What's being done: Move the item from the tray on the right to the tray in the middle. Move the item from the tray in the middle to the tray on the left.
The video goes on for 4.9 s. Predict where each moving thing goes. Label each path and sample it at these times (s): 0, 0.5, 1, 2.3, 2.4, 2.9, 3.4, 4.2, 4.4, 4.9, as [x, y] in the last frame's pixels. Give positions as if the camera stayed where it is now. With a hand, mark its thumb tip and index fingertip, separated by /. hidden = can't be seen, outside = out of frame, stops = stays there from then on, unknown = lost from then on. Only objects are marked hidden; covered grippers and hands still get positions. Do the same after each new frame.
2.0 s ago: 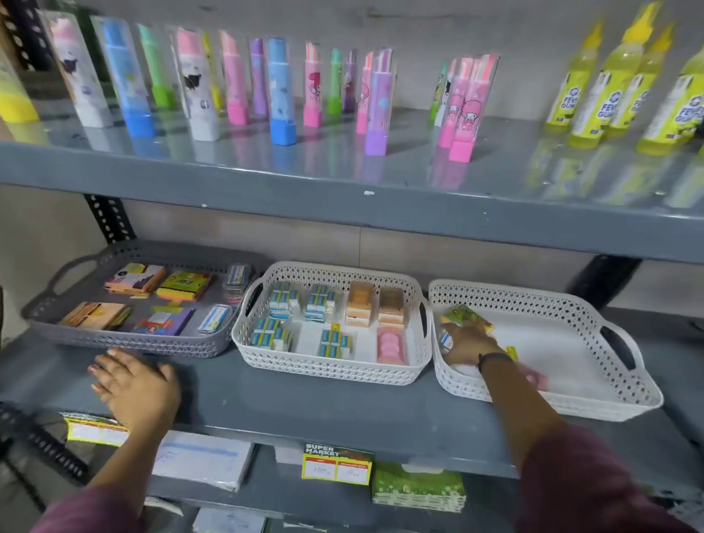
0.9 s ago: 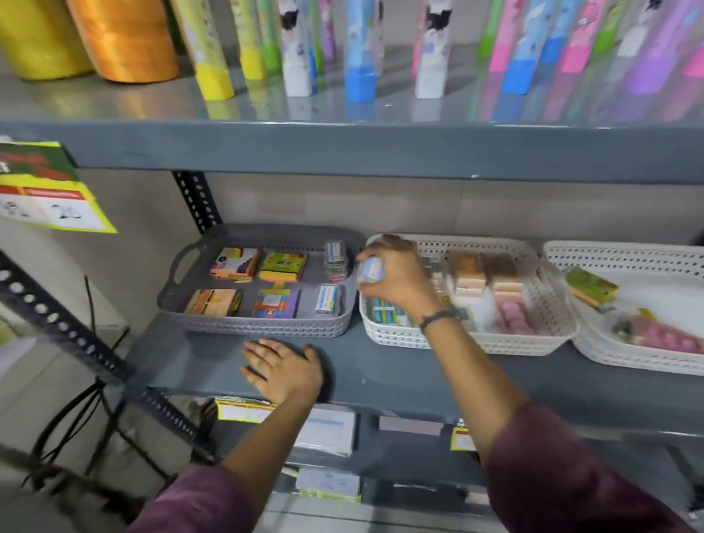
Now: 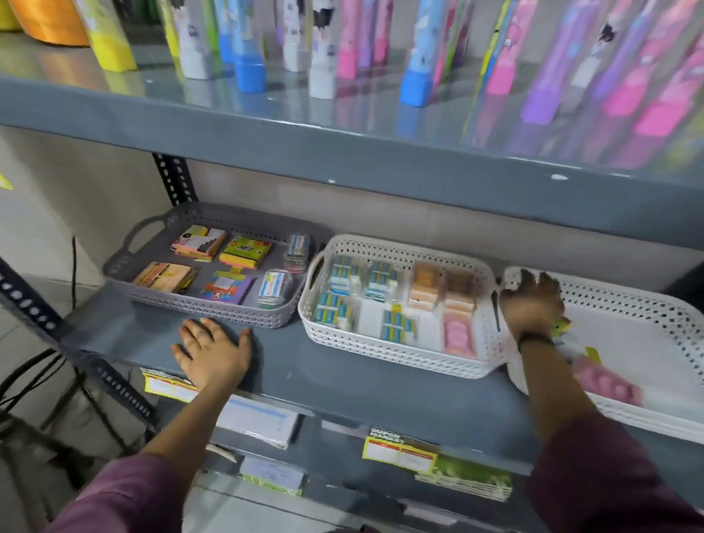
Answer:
flat green and yellow box: [559, 325] [531, 316] [335, 259] [232, 288] stops
pink eraser pack: [605, 381] [605, 381] [605, 381] [605, 381] [605, 381] [590, 369] [470, 324] [489, 337] stops
blue-green striped eraser pack: hidden hidden [540, 327] [540, 327] [540, 327] [540, 327] [540, 327] [526, 323] [531, 327] [550, 302]
left hand: [244, 330]/[201, 320] [248, 330]/[204, 320] [256, 332]/[209, 317] [353, 376]/[303, 357] [369, 374]/[318, 356] [377, 371]/[329, 354] stops
right hand: [509, 286]/[524, 277] [547, 314]/[545, 307] [363, 272]/[340, 254] [464, 340]/[447, 317] [516, 345]/[504, 323] [586, 374]/[588, 347] [452, 320]/[469, 302] [524, 335]/[543, 322] [521, 346]/[551, 324] [550, 277]/[568, 267]

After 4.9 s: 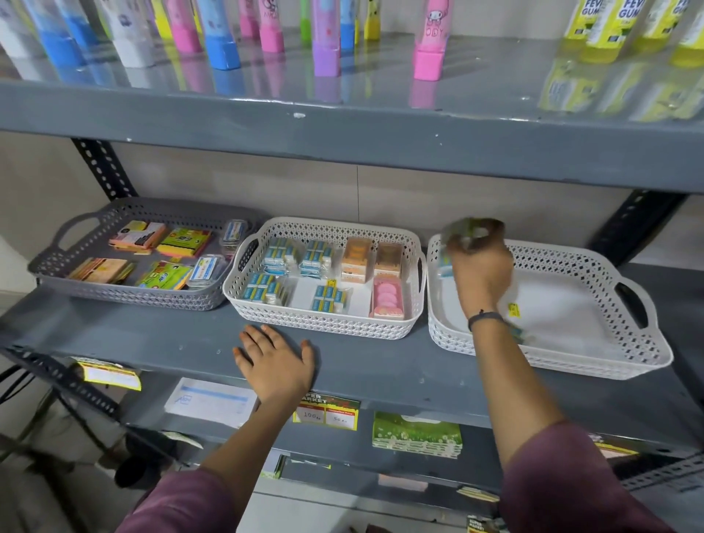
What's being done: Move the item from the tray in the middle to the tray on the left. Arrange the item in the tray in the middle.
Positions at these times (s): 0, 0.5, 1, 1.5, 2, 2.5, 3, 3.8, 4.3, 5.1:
blue-green striped eraser pack: [448, 258] [328, 293] [331, 295] [331, 295] hidden hidden hidden hidden hidden hidden
blue-green striped eraser pack: [514, 332] [514, 332] [487, 331] [485, 285] [336, 289] [327, 294] [327, 294] [327, 294] [329, 296] [322, 296]
left hand: [303, 340]/[260, 326] [302, 339]/[260, 325] [301, 341]/[259, 327] [303, 341]/[260, 326] [306, 343]/[265, 325] [291, 350]/[276, 345] [359, 260]/[366, 276] [311, 237]/[307, 267] [320, 248]/[315, 275] [160, 219]/[181, 225]
right hand: [444, 234]/[463, 224] [347, 295]/[346, 290] [488, 321]/[495, 310] [495, 284]/[502, 280] [349, 287]/[355, 266] [354, 280]/[358, 276] [400, 261]/[385, 272] [347, 244]/[336, 256] [351, 248]/[343, 271] [299, 216]/[298, 229]

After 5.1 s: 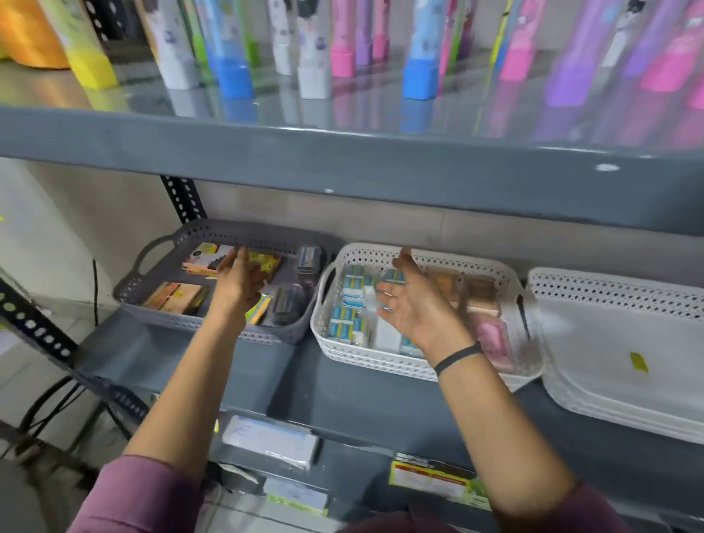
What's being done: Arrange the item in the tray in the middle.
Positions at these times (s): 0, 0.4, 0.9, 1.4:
left hand: [246, 247]/[265, 254] [264, 257]/[271, 292] [275, 254]/[288, 290] [236, 239]/[253, 270]
right hand: [400, 250]/[388, 261] [289, 245]/[289, 260] [294, 253]/[288, 279] [297, 241]/[304, 251]

